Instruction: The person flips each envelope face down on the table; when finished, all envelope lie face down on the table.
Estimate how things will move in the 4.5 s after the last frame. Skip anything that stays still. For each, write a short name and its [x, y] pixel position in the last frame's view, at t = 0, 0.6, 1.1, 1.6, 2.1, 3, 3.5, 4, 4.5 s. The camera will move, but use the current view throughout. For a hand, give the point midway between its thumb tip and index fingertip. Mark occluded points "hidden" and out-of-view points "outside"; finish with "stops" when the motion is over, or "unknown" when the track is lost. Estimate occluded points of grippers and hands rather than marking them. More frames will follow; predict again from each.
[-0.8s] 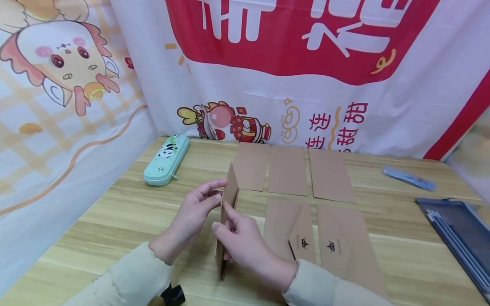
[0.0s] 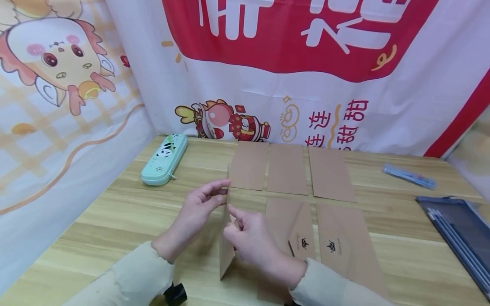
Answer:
brown kraft envelope: [227, 219] [239, 189] [232, 206] [228, 225] [226, 232] [229, 233] stops
left hand: [222, 190] [207, 192] [204, 207] [202, 226] [199, 230] [202, 231] [208, 220] [261, 221] [264, 225]
right hand: [225, 215] [257, 196] [250, 209] [246, 232] [244, 242] [245, 243] [259, 236] [310, 227] [308, 228]

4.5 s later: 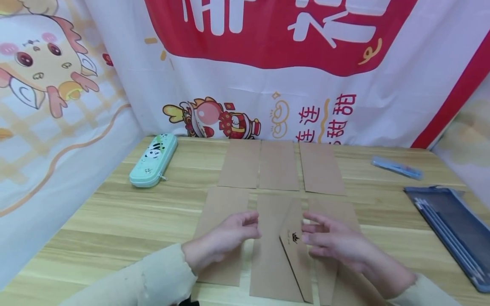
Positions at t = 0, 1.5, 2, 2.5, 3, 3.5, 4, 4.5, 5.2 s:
brown kraft envelope: [280, 244] [255, 227] [265, 228] [270, 226] [268, 225] [271, 223] [276, 205] [280, 193] [281, 220]
left hand: [256, 223] [242, 197] [263, 193] [269, 192] [264, 190] [267, 190] [257, 185] [247, 194] [250, 213]
right hand: [299, 223] [261, 219] [262, 220] [270, 202] [258, 209] [264, 212] [284, 198] [301, 194] [297, 220]

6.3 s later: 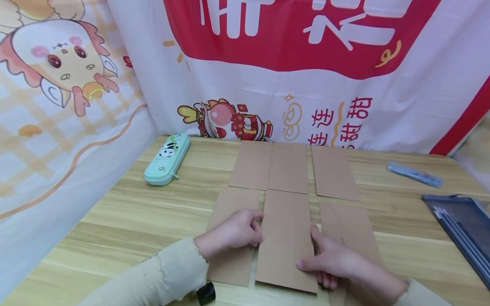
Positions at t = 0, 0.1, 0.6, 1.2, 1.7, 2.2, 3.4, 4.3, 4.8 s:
brown kraft envelope: [351, 248] [351, 248] [351, 248] [351, 248] [351, 248] [351, 248] [321, 240] [322, 237] [328, 236]
left hand: [259, 226] [260, 227] [272, 217] [311, 219] [319, 227] [321, 228] [302, 211] [331, 204] [334, 204]
right hand: [301, 243] [302, 243] [316, 225] [369, 220] [372, 227] [369, 227] [329, 221] [325, 220] [336, 210]

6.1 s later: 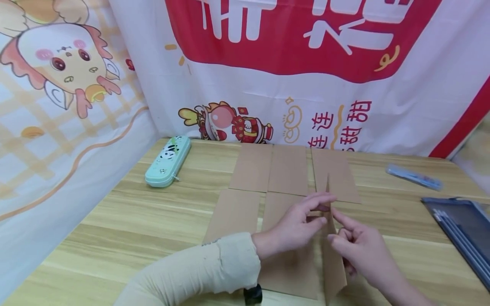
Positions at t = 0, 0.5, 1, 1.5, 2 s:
brown kraft envelope: [334, 239] [343, 222] [346, 208] [346, 223] [353, 244]
left hand: [328, 208] [321, 209] [308, 205] [310, 211] [317, 229]
right hand: [325, 223] [351, 206] [369, 205] [365, 215] [369, 235]

